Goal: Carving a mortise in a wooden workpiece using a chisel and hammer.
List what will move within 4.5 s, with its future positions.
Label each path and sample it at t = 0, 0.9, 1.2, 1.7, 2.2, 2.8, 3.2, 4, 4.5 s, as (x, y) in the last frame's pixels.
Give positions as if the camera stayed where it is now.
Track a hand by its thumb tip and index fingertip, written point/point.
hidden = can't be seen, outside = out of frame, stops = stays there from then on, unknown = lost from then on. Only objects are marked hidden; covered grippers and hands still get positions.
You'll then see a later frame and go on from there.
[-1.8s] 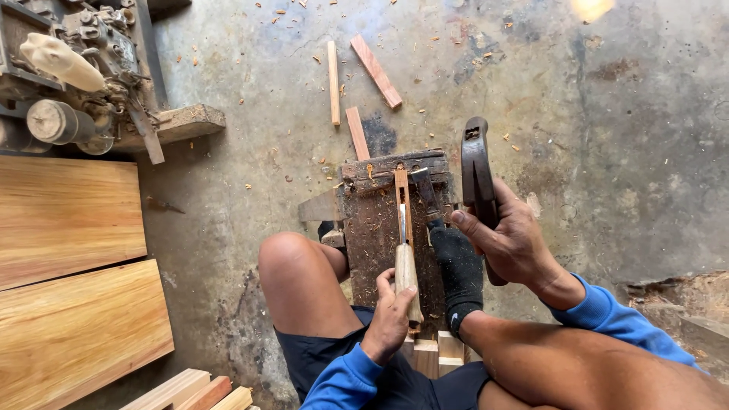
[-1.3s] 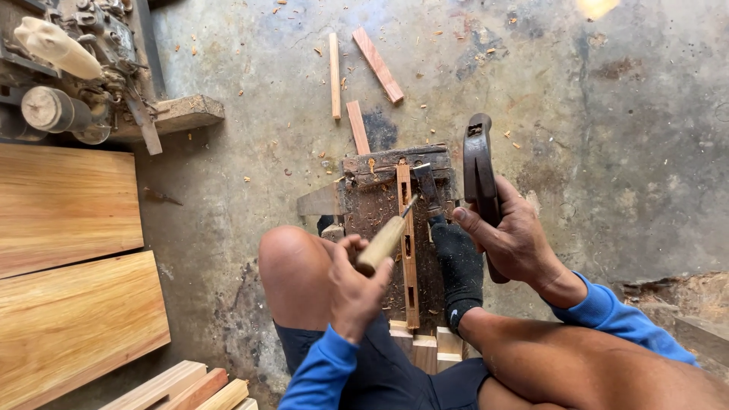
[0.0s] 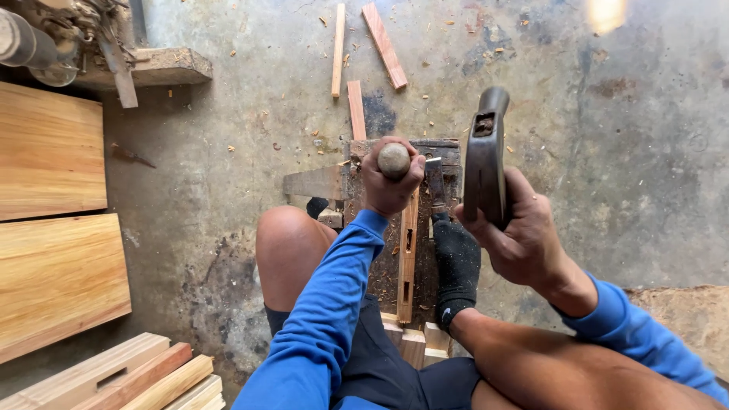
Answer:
wooden-handled chisel: (393, 163) (404, 152) (396, 190) (399, 173) (406, 172) (446, 181) (442, 167) (435, 138) (395, 184)
steel claw hammer: (490, 182) (455, 202) (493, 196) (495, 192) (490, 191) (500, 184) (480, 204) (504, 193) (506, 183)
left hand: (422, 158)/(412, 151) (422, 146)/(414, 138) (430, 172)/(413, 167) (428, 169)/(418, 162) (434, 168)/(423, 161) (474, 190)/(467, 165) (464, 204)/(456, 175) (463, 143)/(451, 134) (422, 185)/(404, 170)
right hand: (465, 208)/(473, 190) (455, 228)/(469, 200) (488, 221)/(496, 209) (489, 217)/(492, 210) (486, 218)/(490, 206) (497, 213)/(510, 197) (477, 231)/(498, 210) (500, 216)/(503, 209) (496, 214)/(497, 210)

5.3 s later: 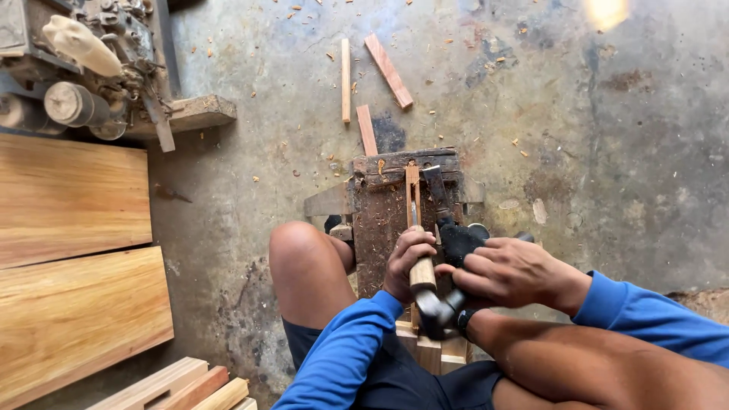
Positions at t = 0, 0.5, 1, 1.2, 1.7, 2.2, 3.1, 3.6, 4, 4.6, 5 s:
wooden-handled chisel: (418, 253) (418, 253) (421, 255) (421, 255) (420, 253) (420, 248) (386, 155) (384, 179) (413, 164) (409, 166) (406, 168)
steel claw hammer: (458, 300) (451, 294) (475, 334) (454, 302) (455, 294) (441, 299) (504, 198) (502, 197) (562, 195) (439, 195) (501, 174)
left hand: (451, 269)/(430, 248) (446, 272)/(430, 253) (445, 269)/(430, 253) (444, 271)/(432, 258) (444, 270)/(431, 254) (442, 258)/(432, 249) (422, 153)/(409, 155) (415, 173)/(406, 173) (437, 168)/(427, 163) (434, 182)/(427, 172) (434, 162)/(422, 158)
right hand: (467, 288)/(464, 272) (462, 287)/(455, 277) (468, 320)/(461, 307) (456, 293)/(458, 285) (458, 300)/(452, 290) (455, 289)/(448, 278) (484, 215)/(495, 202) (485, 211)/(492, 206) (517, 222)/(518, 189) (448, 215)/(465, 196) (493, 196)/(495, 194)

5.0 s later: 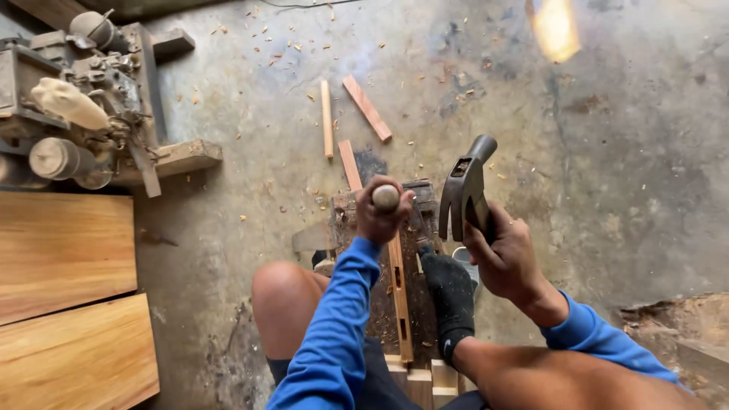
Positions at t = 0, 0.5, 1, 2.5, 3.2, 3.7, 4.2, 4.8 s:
wooden-handled chisel: (385, 199) (392, 223) (380, 232) (403, 282) (402, 275) (367, 171) (404, 220) (352, 178)
steel claw hammer: (472, 203) (474, 198) (479, 200) (440, 344) (437, 334) (468, 235) (483, 219) (476, 221)
left hand: (411, 192)/(400, 189) (414, 219)/(410, 215) (404, 223)/(398, 217) (419, 299)/(417, 293) (410, 291)/(414, 285) (392, 160)/(385, 162) (400, 220)/(401, 213) (377, 167)/(369, 169)
right hand: (466, 224)/(469, 222) (469, 221)/(465, 219) (470, 217)/(465, 216) (442, 325)/(439, 315) (441, 319)/(441, 313) (457, 250)/(468, 241) (470, 235)/(475, 233) (462, 240)/(466, 241)

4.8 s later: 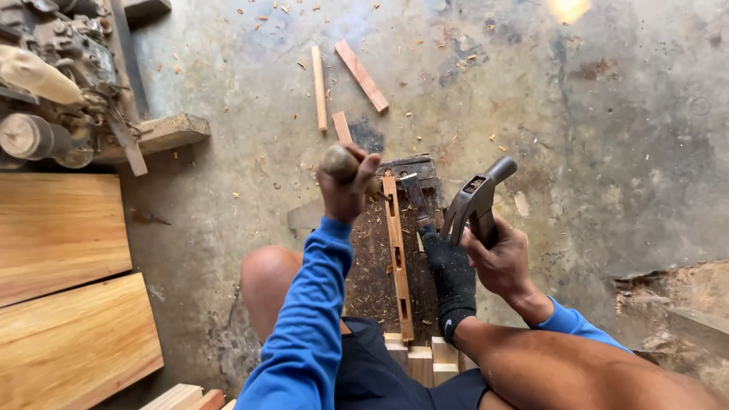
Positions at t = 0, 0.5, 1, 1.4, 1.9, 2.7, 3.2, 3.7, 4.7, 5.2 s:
wooden-handled chisel: (345, 167) (389, 163) (420, 179) (424, 185) (415, 189) (400, 194) (374, 139) (384, 166) (393, 151) (383, 131)
steel claw hammer: (478, 211) (478, 209) (486, 210) (490, 212) (446, 210) (492, 200) (488, 202) (479, 201) stops
left hand: (373, 156)/(364, 157) (421, 168)/(408, 163) (447, 188)/(434, 177) (448, 194)/(437, 183) (431, 217)/(429, 198) (425, 179)/(413, 176) (400, 134)/(397, 138) (411, 162)/(402, 164) (418, 149)/(407, 146) (402, 120)/(394, 131)
right hand: (464, 231)/(468, 232) (464, 231)/(468, 231) (470, 232)/(472, 232) (470, 225)/(473, 216) (447, 235)/(468, 219) (492, 216)/(480, 212) (487, 220)/(473, 220) (479, 221)/(468, 219) (477, 221)/(466, 218) (483, 220)/(469, 220)

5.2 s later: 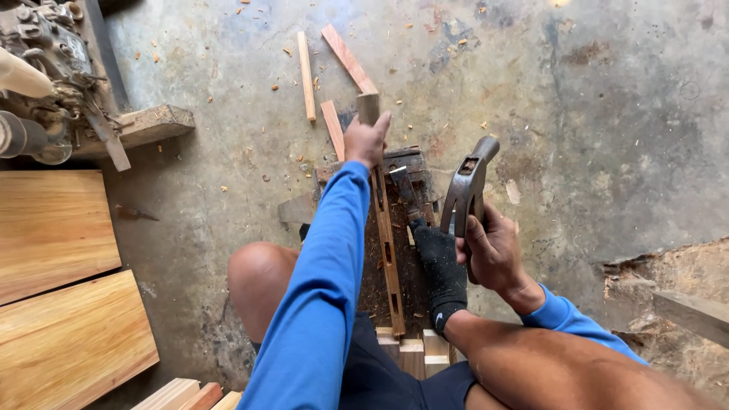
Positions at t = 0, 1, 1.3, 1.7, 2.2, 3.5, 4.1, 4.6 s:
wooden-handled chisel: (368, 125) (349, 170) (356, 182) (379, 228) (374, 220) hidden (367, 220) (363, 159)
steel claw hammer: (469, 196) (459, 197) (457, 197) (455, 192) (467, 193) (384, 233) (405, 199) (440, 175)
left hand: (388, 113)/(379, 124) (380, 169)/(370, 167) (385, 177)/(375, 175) (409, 252)/(398, 238) (389, 234)/(395, 223) (387, 189)/(376, 187) (393, 211)/(387, 215) (391, 162)/(382, 165)
right hand: (469, 218)/(456, 217) (458, 213)/(452, 218) (455, 215)/(447, 217) (451, 211)/(447, 205) (462, 213)/(461, 221) (391, 250)/(398, 212) (414, 222)/(428, 199) (436, 202)/(443, 204)

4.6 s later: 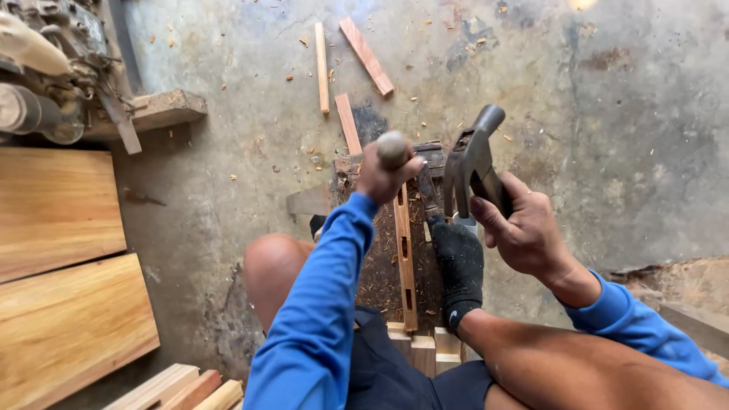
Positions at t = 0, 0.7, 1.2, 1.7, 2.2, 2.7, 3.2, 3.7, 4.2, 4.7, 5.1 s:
wooden-handled chisel: (392, 154) (367, 142) (395, 159) (391, 162) (388, 144) (404, 154) (409, 175) (410, 203) (401, 189) (404, 138) (402, 118)
steel claw hammer: (480, 173) (498, 169) (474, 174) (453, 167) (472, 171) (469, 170) (468, 174) (464, 245) (468, 184) (482, 161) (440, 101)
left hand: (422, 158)/(412, 161) (399, 140)/(392, 144) (420, 158)/(414, 159) (415, 167)/(409, 165) (411, 150)/(400, 140) (417, 163)/(406, 138) (429, 178)/(422, 168) (428, 211)/(421, 193) (442, 198)/(439, 184) (434, 139)/(420, 128) (426, 121)/(420, 121)
right hand: (474, 202)/(479, 204) (491, 199)/(487, 200) (469, 208)/(473, 199) (448, 198)/(465, 190) (465, 201)/(471, 200) (461, 201)/(468, 200) (459, 205)/(471, 201) (459, 269)/(465, 235) (465, 216)/(474, 202) (472, 194)/(476, 190) (447, 128)/(450, 105)

